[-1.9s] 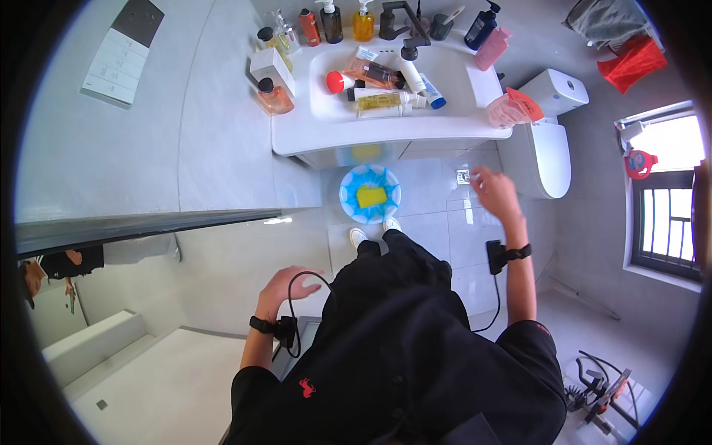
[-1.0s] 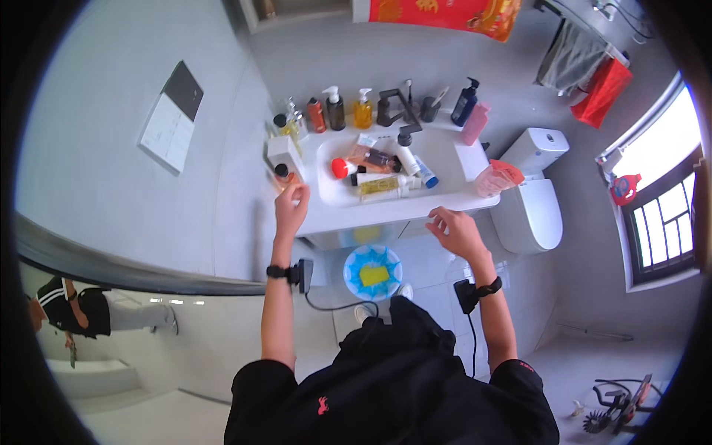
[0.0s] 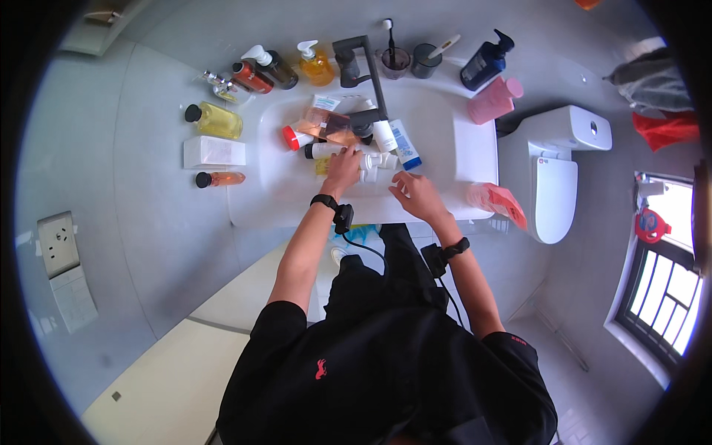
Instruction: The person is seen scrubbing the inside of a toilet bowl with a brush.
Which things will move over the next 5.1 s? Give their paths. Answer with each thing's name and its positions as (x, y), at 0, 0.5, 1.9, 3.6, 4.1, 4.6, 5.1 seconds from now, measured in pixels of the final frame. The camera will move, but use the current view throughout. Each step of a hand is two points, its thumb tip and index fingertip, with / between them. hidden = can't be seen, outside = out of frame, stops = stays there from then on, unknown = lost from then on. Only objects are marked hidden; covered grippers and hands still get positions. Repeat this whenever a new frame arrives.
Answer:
yellow foam bottle with white pump: (356, 164) (311, 178) (221, 200) stops
white pump bottle: (383, 133) (383, 133) (379, 139) (494, 151) stops
clear peach bottle with black cap: (333, 127) (333, 127) (333, 127) (327, 125) (328, 150) (359, 181) (464, 90)
left hand: (356, 166)/(359, 150) (321, 178)/(307, 162) (227, 196)/(205, 199) (345, 132)/(351, 117) (320, 162)/(311, 130) (366, 195)/(356, 153) (468, 107)/(466, 79)
right hand: (392, 187)/(397, 181) (384, 189)/(387, 183) (380, 156)/(391, 151) (477, 141)/(495, 146) (448, 151)/(484, 158) (413, 199)/(420, 190) (433, 227)/(434, 226)

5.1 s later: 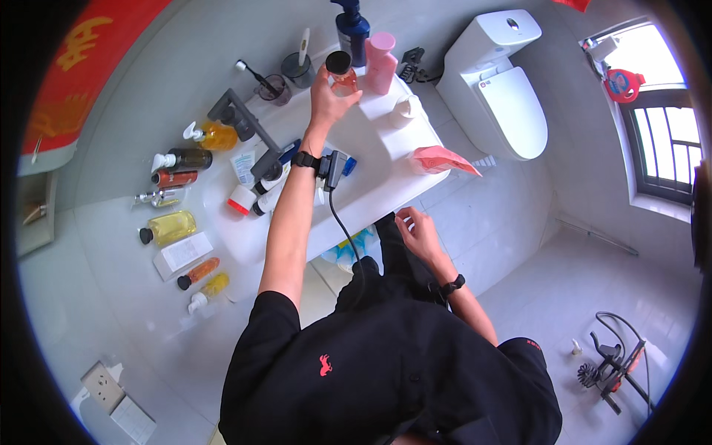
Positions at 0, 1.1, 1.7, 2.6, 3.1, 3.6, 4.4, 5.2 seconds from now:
white bottle with blue cap: (343, 162) (330, 153) (325, 203) (212, 278) stops
large white tube with black cap: (269, 201) (269, 201) (269, 201) (269, 201) (269, 201) (287, 189) (333, 178) (353, 178)
left hand: (360, 87)/(342, 62) (335, 154)/(344, 140) (333, 206)/(324, 186) (221, 261)/(207, 269) (231, 265)/(229, 277) (281, 200)/(278, 187) (340, 208)/(322, 188) (326, 179)/(331, 168)
right hand: (397, 216)/(398, 214) (389, 227)/(388, 225) (380, 228)/(378, 227) (359, 241)/(361, 239) (357, 243)/(358, 242) (364, 200)/(364, 196) (333, 205)/(331, 195) (354, 189)/(357, 189)

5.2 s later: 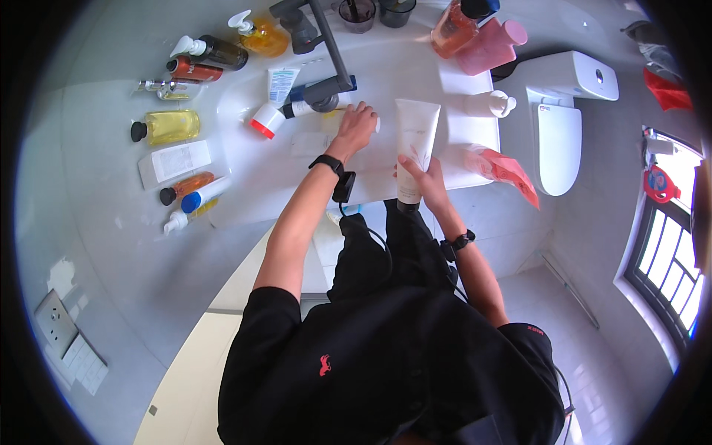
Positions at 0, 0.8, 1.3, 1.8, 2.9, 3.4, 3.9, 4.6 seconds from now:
large white tube with black cap: (414, 147) (396, 154) (367, 179) (296, 195) (210, 225) stops
yellow and white tube: (349, 120) (354, 151) (349, 154) (225, 235) (197, 230) stops
left hand: (364, 126)/(373, 118) (350, 174)/(329, 163) (367, 198)/(362, 159) (244, 215)/(223, 216) (241, 218)/(221, 218) (276, 247)/(267, 244) (333, 208)/(334, 197) (500, 51)/(506, 30)
right hand: (402, 154)/(401, 155) (396, 147)/(372, 140) (368, 188)/(365, 167) (310, 202)/(310, 181) (233, 215)/(225, 196) (257, 223)/(251, 189) (469, 242)/(489, 221) (479, 126)/(496, 86)

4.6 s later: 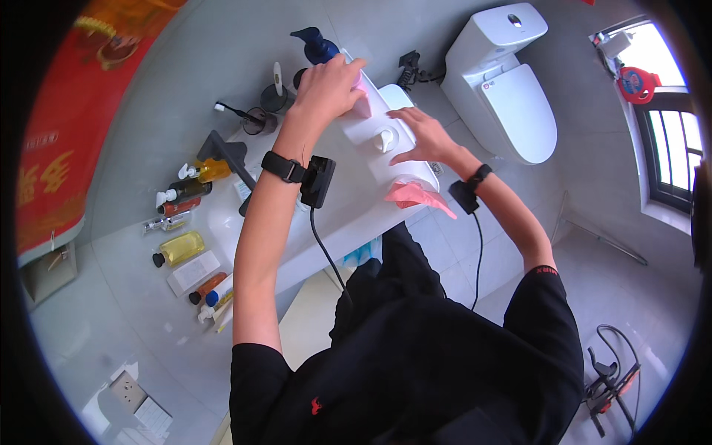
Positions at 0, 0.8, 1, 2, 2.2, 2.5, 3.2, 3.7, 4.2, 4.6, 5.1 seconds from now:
white pump bottle: (384, 141) (440, 104) (446, 115) (495, 123) (515, 155) (557, 240) (579, 321) (631, 247) (649, 145) (642, 131) (642, 130)
pink bottle: (360, 98) (403, 79) (421, 76) (491, 68) (565, 106) (638, 380) (615, 291) (643, 172) (639, 119) (637, 110) (640, 111)
left hand: (361, 88)/(358, 63) (415, 72)/(398, 53) (438, 63)/(421, 41) (501, 63)/(488, 40) (564, 101)/(557, 61) unknown
right hand: (394, 157)/(390, 113) (412, 114)/(424, 86) (424, 128)/(428, 86) (460, 125)/(470, 94) (470, 154)/(482, 132) (555, 279)/(581, 226) (589, 299)/(583, 299) (628, 239)/(628, 236) (644, 145)/(643, 141) (637, 128)/(636, 125) (634, 134)/(638, 133)

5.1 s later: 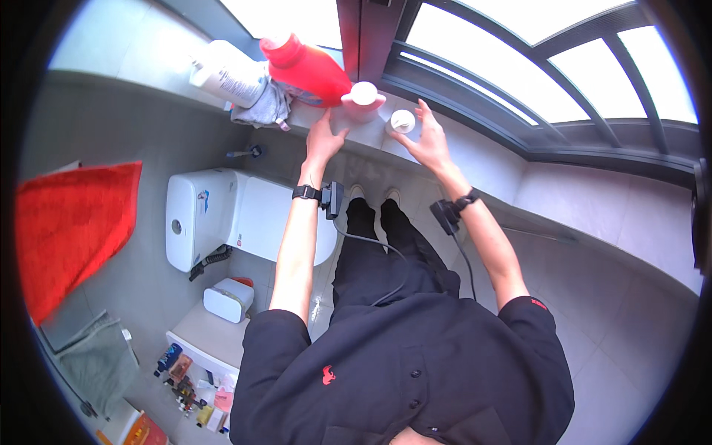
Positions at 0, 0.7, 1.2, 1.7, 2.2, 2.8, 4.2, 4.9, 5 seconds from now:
large white tube with black cap: (237, 431) (237, 431) (237, 431) (237, 431) (240, 427) (248, 429) (273, 412) (275, 390) (276, 391)
left hand: (349, 127)/(338, 110) (300, 333)/(303, 329) (319, 399)/(320, 396) (249, 431)/(253, 437) (237, 424)/(236, 431) (253, 433)/(238, 430) (219, 406)/(218, 404) (186, 353)/(172, 353) (186, 359)/(173, 360)
right hand: (395, 128)/(416, 101) (336, 258)/(340, 252) (288, 365)/(287, 362) (265, 380)/(263, 377) (251, 398)/(249, 397) (257, 427)/(242, 424) (277, 410)/(271, 404) (282, 386)/(276, 381) (281, 386)/(275, 381)

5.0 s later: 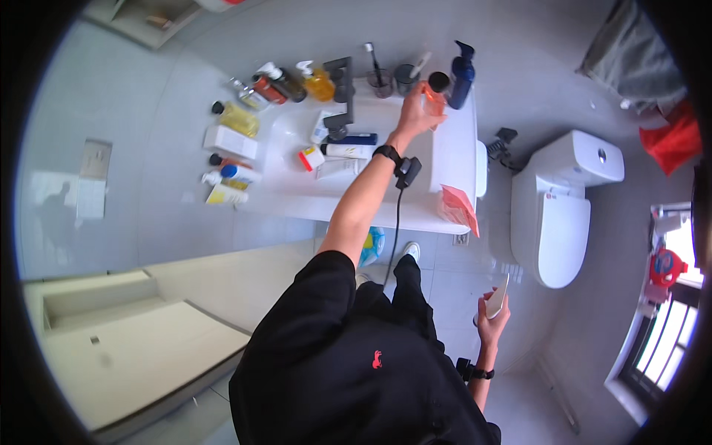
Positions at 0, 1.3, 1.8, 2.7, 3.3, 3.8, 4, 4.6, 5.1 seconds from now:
clear peach bottle with black cap: (435, 96) (616, 317) (642, 318) stops
large white tube with black cap: (496, 298) (598, 384) (629, 355) (639, 335) stops
left hand: (445, 114)/(429, 83) (604, 328)/(617, 304) (631, 329)/(642, 309) (632, 321)/(642, 299) (624, 323)/(633, 300) (579, 306)/(575, 294) (515, 335)/(511, 331) (359, 350)/(352, 347) (306, 280)/(301, 275)
right hand: (483, 296)/(492, 287) (594, 368)/(600, 371) (623, 345)/(627, 347) (628, 325)/(633, 328) (608, 336)/(609, 338) (605, 315)/(613, 305) (587, 309)/(596, 293) (464, 295)/(470, 275) (391, 241)/(398, 226)

